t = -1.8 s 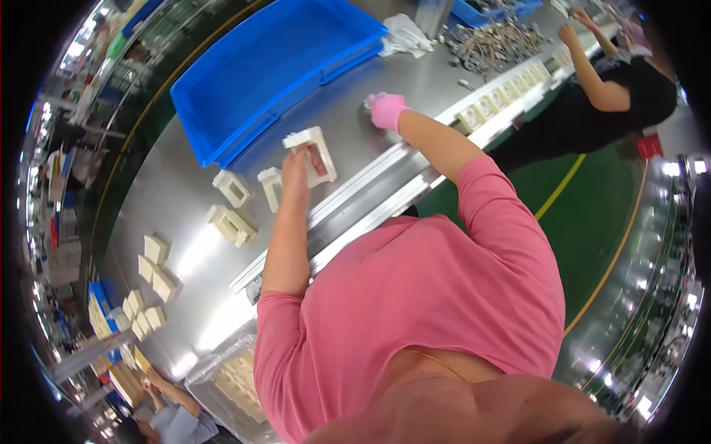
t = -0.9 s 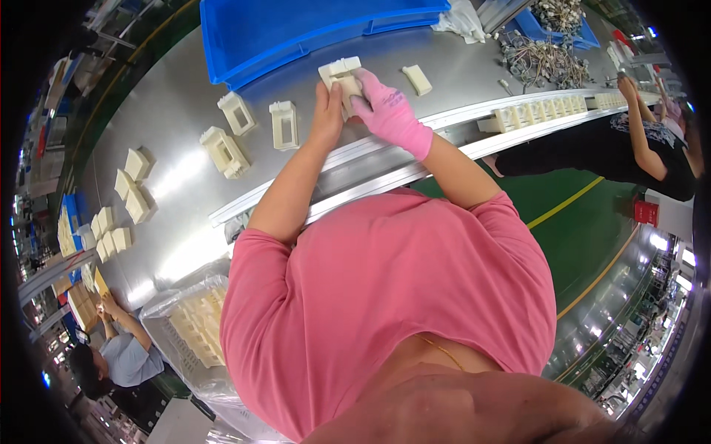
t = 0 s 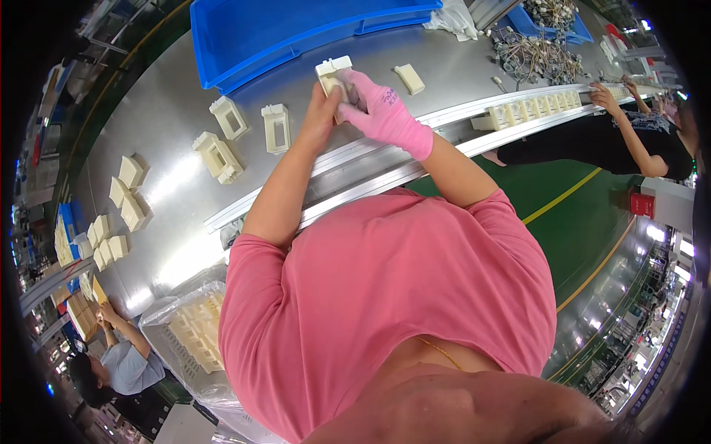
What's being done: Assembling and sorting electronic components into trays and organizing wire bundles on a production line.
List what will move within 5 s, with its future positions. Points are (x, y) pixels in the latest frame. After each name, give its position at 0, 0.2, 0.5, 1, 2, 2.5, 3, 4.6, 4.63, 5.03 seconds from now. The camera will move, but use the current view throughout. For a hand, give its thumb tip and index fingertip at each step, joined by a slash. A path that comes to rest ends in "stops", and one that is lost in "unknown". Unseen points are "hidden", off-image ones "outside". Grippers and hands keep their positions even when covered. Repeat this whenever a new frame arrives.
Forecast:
cream plastic housing frame: (334, 82) (343, 89) (371, 134) (478, 120) (468, 124) (468, 124) (468, 124) hidden hidden hidden
cream plastic housing frame: (276, 129) (276, 129) (276, 129) (278, 138) (296, 94) (333, 82) (339, 86) hidden hidden hidden
cream plastic housing frame: (228, 118) (228, 118) (228, 118) (228, 118) (228, 118) (228, 118) (228, 118) (262, 111) (266, 109) (312, 90)
cream plastic cover plate: (336, 88) (347, 92) (368, 124) hidden hidden hidden hidden hidden hidden hidden
cream plastic cover plate: hidden hidden hidden hidden (356, 80) (342, 89) (342, 93) hidden hidden hidden
cream plastic cover plate: hidden hidden hidden hidden (410, 78) (410, 78) (410, 78) (391, 79) (390, 81) (338, 92)
left hand: (334, 84)/(337, 76) (347, 92)/(346, 83) (366, 130)/(371, 126) (275, 121)/(273, 111) (290, 87)/(294, 81) (321, 82)/(334, 76) (339, 87)/(345, 77) (255, 110)/(251, 109) (258, 104)/(256, 104) (305, 79)/(313, 80)
right hand: (345, 106)/(341, 76) (356, 104)/(352, 74) (379, 125)/(362, 82) (444, 104)/(447, 92) (366, 87)/(370, 86) (347, 99)/(352, 69) (347, 108)/(343, 79) (397, 85)/(401, 72) (396, 85)/(401, 74) (346, 87)/(347, 93)

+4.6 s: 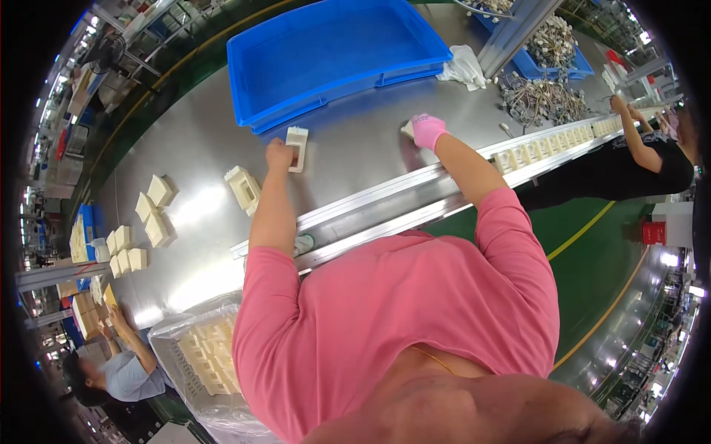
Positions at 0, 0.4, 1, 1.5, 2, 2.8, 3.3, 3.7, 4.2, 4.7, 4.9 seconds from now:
cream plastic housing frame: (295, 149) (341, 134) (353, 132) (354, 131) (412, 178) hidden hidden hidden hidden hidden hidden
cream plastic cover plate: (409, 130) (364, 138) (359, 141) (354, 137) (388, 170) hidden hidden hidden hidden hidden hidden
left hand: (288, 144)/(286, 143) (334, 124)/(341, 125) (336, 130)/(351, 122) (351, 135)/(354, 123) (381, 169)/(387, 169) (381, 162)/(379, 158) (363, 169)/(357, 157) (227, 301)/(213, 301) (236, 396)/(236, 387) (241, 384)/(246, 376) (241, 374)/(246, 365)
right hand: (415, 134)/(419, 123) (371, 133)/(371, 139) (363, 151)/(371, 119) (363, 160)/(357, 131) (403, 168)/(395, 125) (432, 167)/(431, 149) (399, 172)/(389, 162) (332, 216)/(313, 209) (226, 338)/(213, 336) (212, 334)/(204, 325) (197, 334)/(196, 328)

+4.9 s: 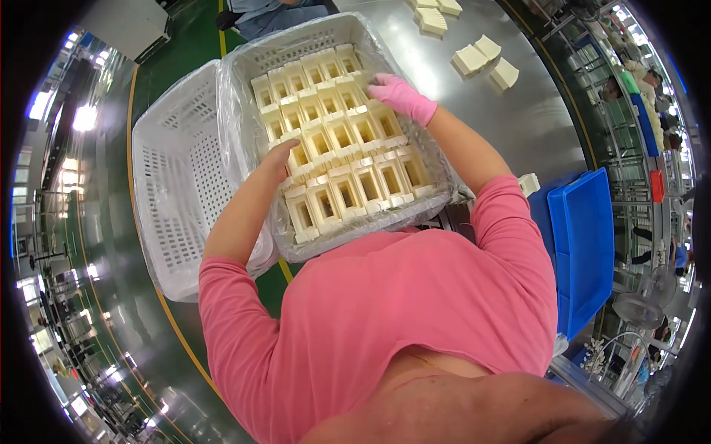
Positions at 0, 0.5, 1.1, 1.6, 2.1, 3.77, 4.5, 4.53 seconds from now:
stacked row of cream housing frames: (339, 137) (339, 137) (339, 139) (341, 136) (339, 143) (335, 135) (330, 122) (329, 119)
left hand: (299, 139)/(306, 143) (306, 137)/(308, 138) (311, 139)/(308, 140) (309, 137)/(310, 141) (306, 134)/(305, 137) (312, 126)/(301, 131) (309, 119)/(278, 110) (307, 116)/(275, 106)
right hand: (369, 94)/(370, 90) (366, 119)/(374, 123) (367, 128)/(367, 125) (364, 116)/(369, 117) (356, 126)/(362, 122) (357, 120)/(359, 116) (363, 115)/(389, 100) (363, 112)/(389, 96)

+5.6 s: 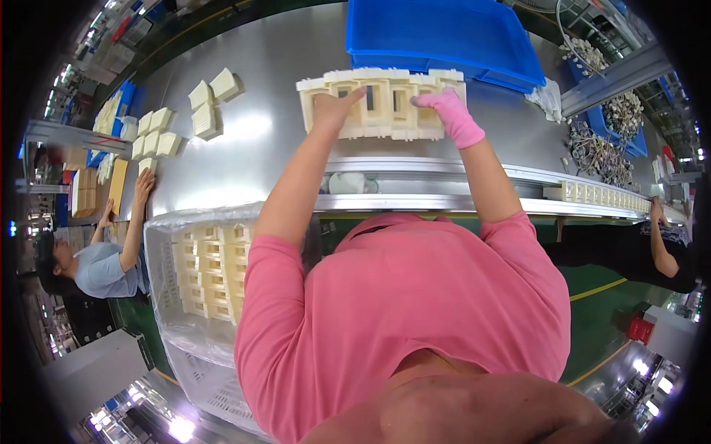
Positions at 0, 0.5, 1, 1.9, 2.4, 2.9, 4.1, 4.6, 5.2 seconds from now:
short stack of cream housing frames: (327, 102) (327, 102) (305, 77) (322, 91) stops
stacked row of cream housing frames: (383, 104) (399, 110) (390, 104) stops
stack of cream cover plates: (226, 84) (226, 84) (226, 84) (226, 84) (229, 85) (242, 84) (483, 95) (520, 138) (535, 126)
left hand: (362, 91)/(343, 89) (383, 91)/(374, 97) (335, 75)/(328, 78) (268, 80)/(254, 68) (233, 101)/(220, 71) (252, 94)/(227, 78) (463, 94)/(462, 94) (504, 125)/(500, 130) (455, 126)/(454, 115)
right hand: (414, 103)/(416, 98) (436, 113)/(433, 110) (451, 114)/(450, 112) (326, 167)/(315, 142) (318, 198)/(303, 177) (315, 194)/(304, 175) (479, 110)/(476, 112) (495, 103)/(506, 101) (510, 112)/(516, 111)

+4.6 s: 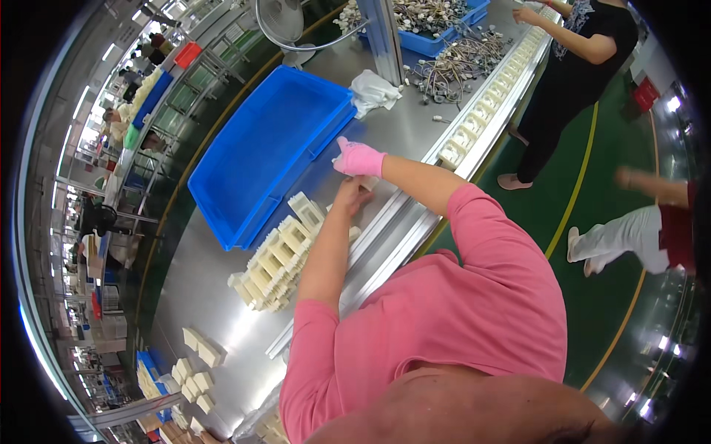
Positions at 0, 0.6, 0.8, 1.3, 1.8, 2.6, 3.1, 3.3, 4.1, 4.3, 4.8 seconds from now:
stack of cream cover plates: (364, 181) (368, 155) (373, 156) stops
cream plastic housing frame: (352, 233) (352, 233) (349, 224) (355, 220) (330, 195) (321, 194) (342, 205) (378, 222) (450, 154) stops
cream plastic housing frame: (306, 211) (306, 211) (306, 211) (306, 211) (306, 211) (306, 211) (306, 211) (306, 211) (307, 211) (299, 197) (328, 195)
cream plastic cover plate: hidden hidden hidden hidden (348, 188) (326, 201) (341, 207) (368, 218) hidden hidden hidden
left hand: (360, 169)/(367, 171) (340, 208)/(332, 199) (338, 204)/(336, 192) (350, 212)/(351, 210) (324, 189)/(322, 187) (312, 201)/(318, 189) (350, 204)/(352, 198) (366, 219)/(375, 216) (290, 210)/(289, 206) (293, 199)/(290, 192) (319, 198)/(328, 194)
right hand: (335, 166)/(343, 149) (357, 149)/(361, 139) (366, 153)/(368, 141) (378, 155)/(373, 140) (346, 181)/(351, 182) (333, 207)/(323, 184) (346, 198)/(331, 175) (365, 207)/(347, 185) (363, 154)/(364, 141) (365, 156)/(367, 144) (337, 197)/(342, 193)

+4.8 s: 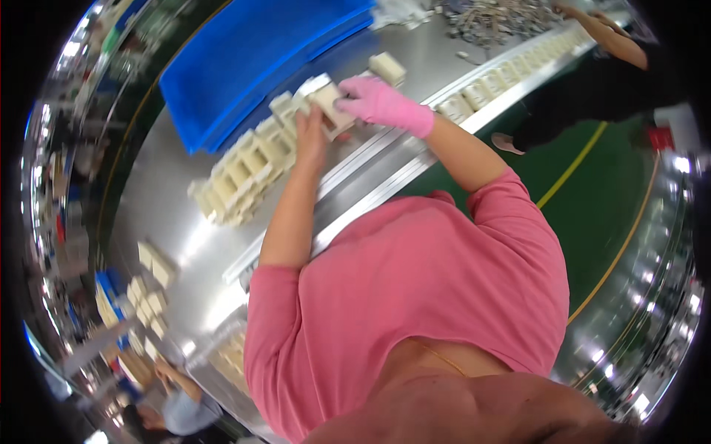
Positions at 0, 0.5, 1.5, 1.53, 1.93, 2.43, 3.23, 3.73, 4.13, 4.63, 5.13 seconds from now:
cream plastic housing frame: (324, 102) (311, 103) (358, 129) (359, 134) (436, 124) (442, 120) (442, 120) (442, 120) (442, 120) (442, 120) hidden
cream plastic housing frame: (288, 113) (288, 113) (288, 113) (288, 113) (294, 123) (284, 99) (321, 98) (309, 97) (310, 93) (344, 144) (404, 140)
cream plastic cover plate: (333, 108) (320, 109) (339, 123) (341, 126) hidden hidden hidden hidden hidden hidden hidden
cream plastic cover plate: hidden hidden hidden hidden hidden hidden (337, 102) (317, 106) (311, 101) (341, 134) hidden
left hand: (313, 103)/(322, 101) (304, 105)/(312, 91) (337, 126)/(350, 130) (341, 128)/(353, 135) (283, 104)/(270, 88) (273, 94)/(271, 81) (309, 104)/(317, 99) (301, 102)/(308, 88) (309, 103)/(312, 92) (343, 135)/(354, 134) (308, 126)/(311, 117)
right hand: (336, 106)/(343, 103) (331, 117)/(325, 87) (347, 116)/(325, 81) (351, 121)/(327, 88) (416, 123)/(414, 105) (381, 77)/(382, 58) (343, 104)/(352, 107) (329, 115)/(324, 83) (324, 122)/(317, 92) (354, 133)/(333, 114) (391, 137)/(394, 119)

